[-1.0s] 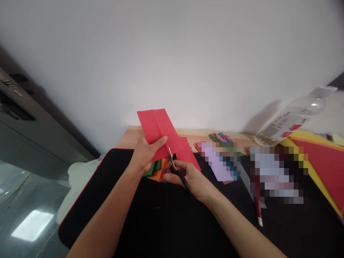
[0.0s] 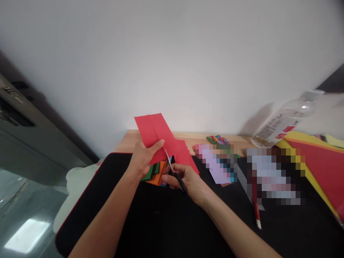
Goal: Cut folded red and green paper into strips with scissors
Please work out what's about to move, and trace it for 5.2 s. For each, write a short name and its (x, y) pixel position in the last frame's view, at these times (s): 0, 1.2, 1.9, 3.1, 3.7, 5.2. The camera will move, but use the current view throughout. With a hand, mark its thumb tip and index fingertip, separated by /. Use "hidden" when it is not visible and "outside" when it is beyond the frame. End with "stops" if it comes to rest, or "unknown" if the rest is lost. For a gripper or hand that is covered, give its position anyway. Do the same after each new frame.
red paper sheet: (156, 138) (156, 139) (156, 139) (161, 141) (160, 141) (161, 148)
right hand: (161, 178)/(165, 177) (159, 180)/(163, 179) (157, 181)/(163, 180) (160, 182)/(162, 174) (158, 179)/(163, 176) (158, 188)/(158, 178)

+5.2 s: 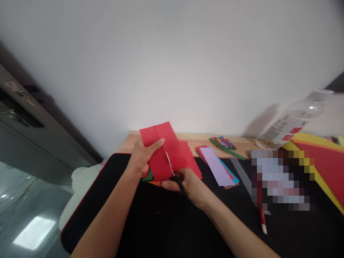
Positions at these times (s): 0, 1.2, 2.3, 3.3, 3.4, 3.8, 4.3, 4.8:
black-handled scissors: (175, 176) (175, 175) (175, 175) (193, 162) (199, 156) stops
red paper sheet: (163, 148) (163, 149) (163, 149) (162, 137) (165, 138) (164, 156) (172, 152) (170, 144)
left hand: (165, 140)/(162, 137) (165, 139)/(162, 137) (164, 140)/(162, 139) (159, 133)/(160, 129) (163, 135)/(167, 132) (143, 125)/(166, 142) (174, 152)/(176, 148) (178, 154)/(176, 143)
right hand: (160, 189)/(160, 179) (161, 186)/(160, 179) (159, 185)/(164, 185) (173, 162)/(183, 160) (181, 156)/(189, 156) (184, 161)/(186, 151) (186, 152)/(190, 143) (182, 155)/(186, 150)

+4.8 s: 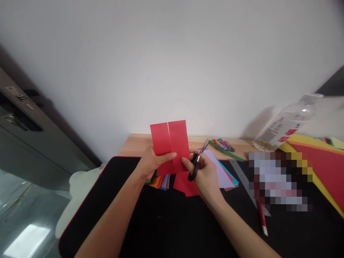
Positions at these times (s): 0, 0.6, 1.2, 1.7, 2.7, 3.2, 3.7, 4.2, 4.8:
black-handled scissors: (198, 159) (173, 177) stops
red paper sheet: (171, 147) (151, 137) (160, 140) (160, 140) (160, 140) (159, 140) (160, 139) (156, 142) (158, 143)
left hand: (179, 156)/(177, 146) (157, 137)/(152, 133) (168, 146)/(167, 142) (168, 146)/(166, 143) (169, 145)/(166, 143) (169, 145)/(166, 142) (169, 145)/(166, 143) (164, 140)/(159, 138) (165, 141)/(161, 139)
right hand: (182, 158)/(187, 152) (161, 192)/(163, 182) (163, 185)/(162, 179) (163, 184)/(162, 180) (163, 184)/(163, 179) (163, 184)/(166, 182) (162, 184)/(165, 184) (161, 187)/(165, 186) (161, 190)/(165, 186)

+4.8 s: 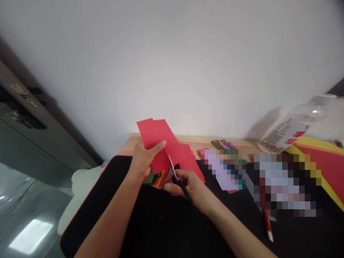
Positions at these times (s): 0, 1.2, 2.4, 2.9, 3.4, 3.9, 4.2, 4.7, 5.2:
red paper sheet: (160, 143) (159, 144) (165, 146) (165, 146) (161, 148) (162, 151) (165, 152) stops
right hand: (163, 191)/(167, 187) (162, 188)/(168, 187) (162, 186)/(164, 184) (162, 185)/(166, 186) (161, 189)/(167, 186) (160, 196)/(167, 187) (163, 193)/(164, 184) (165, 189)/(161, 182) (164, 190)/(164, 175)

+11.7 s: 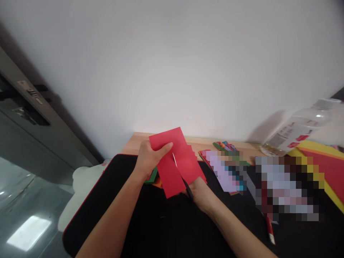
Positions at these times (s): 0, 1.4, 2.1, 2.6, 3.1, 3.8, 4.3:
black-handled scissors: (182, 179) (182, 178) (182, 179) (182, 178) (182, 179) (212, 160) (208, 161)
red paper sheet: (175, 159) (175, 159) (175, 160) (175, 159) (168, 150) (191, 151) (182, 147)
narrow red paper strip: hidden hidden hidden hidden hidden (168, 161) (152, 159)
left hand: (173, 143)/(168, 147) (173, 144)/(170, 146) (173, 144)/(168, 146) (173, 144)/(168, 146) (164, 138)/(161, 139) (173, 145)/(165, 151) (189, 155)/(191, 155)
right hand: (170, 176)/(169, 170) (178, 167)/(174, 172) (177, 169)/(171, 163) (180, 166)/(175, 176) (167, 189)/(166, 176) (196, 154)/(202, 153) (192, 158)/(198, 153)

